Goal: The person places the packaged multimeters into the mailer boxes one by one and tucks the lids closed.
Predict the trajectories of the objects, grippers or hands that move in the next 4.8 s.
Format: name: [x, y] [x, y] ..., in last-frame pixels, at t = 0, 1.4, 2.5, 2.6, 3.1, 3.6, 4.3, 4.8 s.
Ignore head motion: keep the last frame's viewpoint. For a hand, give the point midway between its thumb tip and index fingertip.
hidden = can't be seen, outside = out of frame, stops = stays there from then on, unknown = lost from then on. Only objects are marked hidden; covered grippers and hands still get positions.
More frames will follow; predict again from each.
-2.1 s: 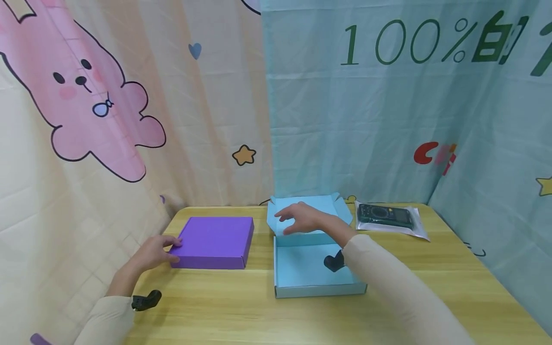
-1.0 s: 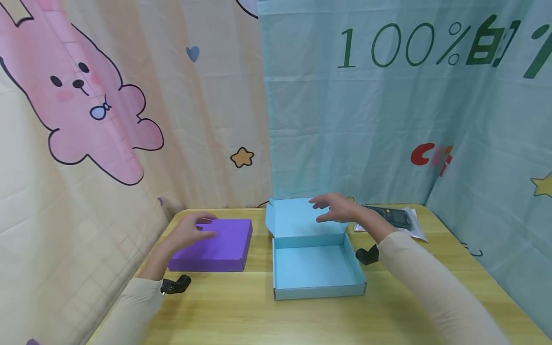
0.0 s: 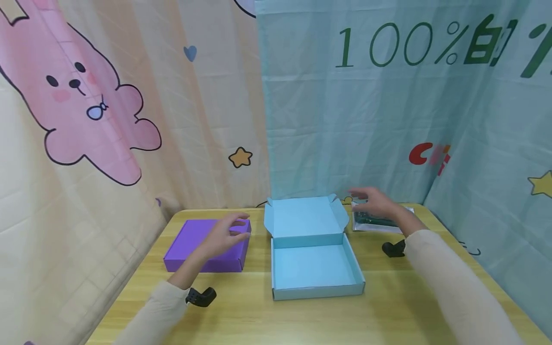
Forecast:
multimeter in plastic bag: [383, 219] [383, 219] [388, 221] [388, 219] [386, 212] [370, 212] [341, 224] [329, 232]
left hand: [248, 226] [267, 260] [271, 262] stops
right hand: [350, 200] [380, 218] [385, 220] [385, 217] [384, 210] [366, 211] [335, 223] [323, 232]

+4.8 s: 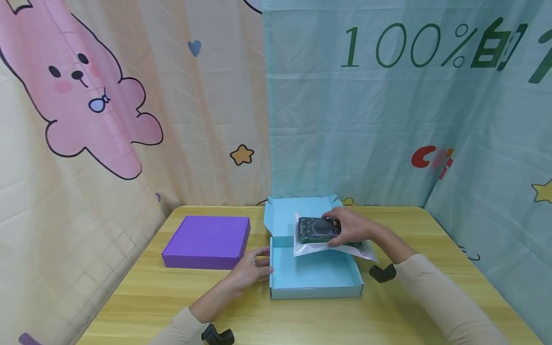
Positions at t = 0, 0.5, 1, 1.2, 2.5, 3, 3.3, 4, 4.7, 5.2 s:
light blue mailer box: [312, 262] [312, 262] [312, 262] [312, 262] [312, 262] [312, 262] [312, 262] [312, 262] [315, 254] [313, 248]
multimeter in plastic bag: [329, 233] [317, 244] [309, 253] [308, 257] [310, 263] stops
left hand: [271, 261] [271, 261] [271, 261] [271, 262] [271, 260] [270, 253] [267, 238] [259, 214] [271, 212] [271, 210]
right hand: [323, 233] [311, 244] [300, 254] [299, 257] [307, 260] [316, 249] [324, 235] [347, 207] [341, 210] [341, 207]

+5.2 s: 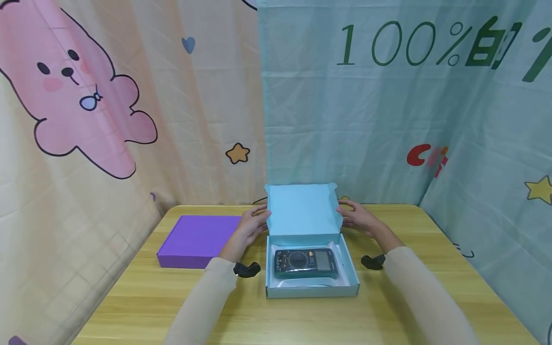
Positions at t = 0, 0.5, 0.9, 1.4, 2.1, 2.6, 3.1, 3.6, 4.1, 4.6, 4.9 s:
light blue mailer box: [309, 249] [308, 246] [309, 243] [310, 242] [311, 240] [313, 241] [311, 245] [312, 258] [313, 259] stops
left hand: [267, 209] [267, 209] [267, 209] [268, 210] [270, 219] [270, 225] [271, 233] [272, 239] [271, 241] [256, 231] [260, 233]
right hand: [337, 205] [336, 206] [337, 205] [338, 205] [339, 212] [339, 217] [339, 224] [343, 236] [347, 237] [365, 228] [358, 235]

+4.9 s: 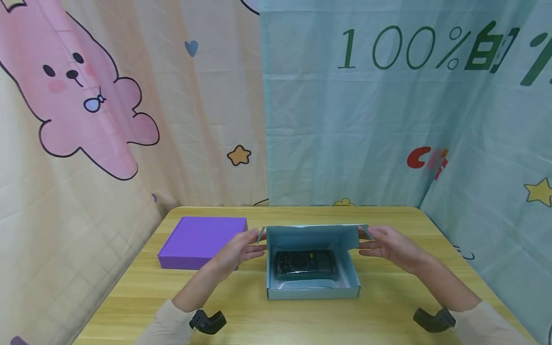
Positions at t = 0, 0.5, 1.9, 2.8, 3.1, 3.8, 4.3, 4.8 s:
light blue mailer box: [311, 262] [312, 265] [313, 265] [313, 269] stops
left hand: [262, 234] [261, 241] [266, 262] [269, 274] stops
right hand: [358, 236] [359, 241] [361, 267] [355, 275] [352, 274] [348, 277] [323, 282] [316, 290]

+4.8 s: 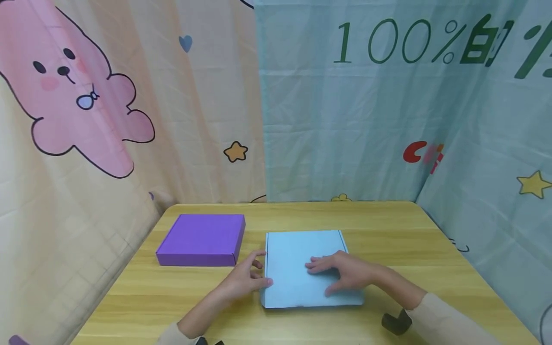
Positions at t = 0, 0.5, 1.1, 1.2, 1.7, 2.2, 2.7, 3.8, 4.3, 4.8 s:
left hand: [268, 269] [262, 296] [263, 300] [263, 300] [263, 302] [263, 300] [265, 273] [287, 279] [287, 279] [278, 273]
right hand: [313, 284] [316, 283] [315, 282] [315, 282] [316, 283] [314, 278] [335, 264] [354, 287] [354, 292] [355, 286]

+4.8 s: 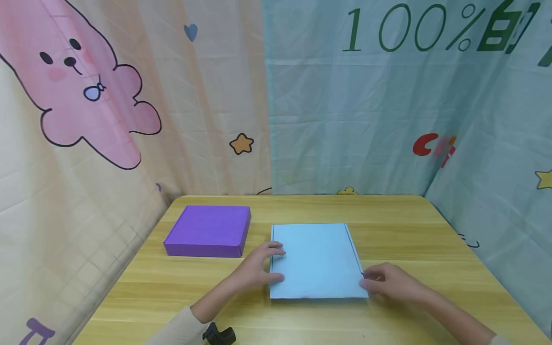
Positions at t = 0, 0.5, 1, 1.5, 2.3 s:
light blue mailer box: [315, 261] [314, 261] [315, 259] [315, 255] [316, 247]
left hand: [283, 267] [271, 270] [272, 274] [275, 274] [276, 262]
right hand: [360, 281] [356, 274] [354, 278] [354, 281] [354, 269]

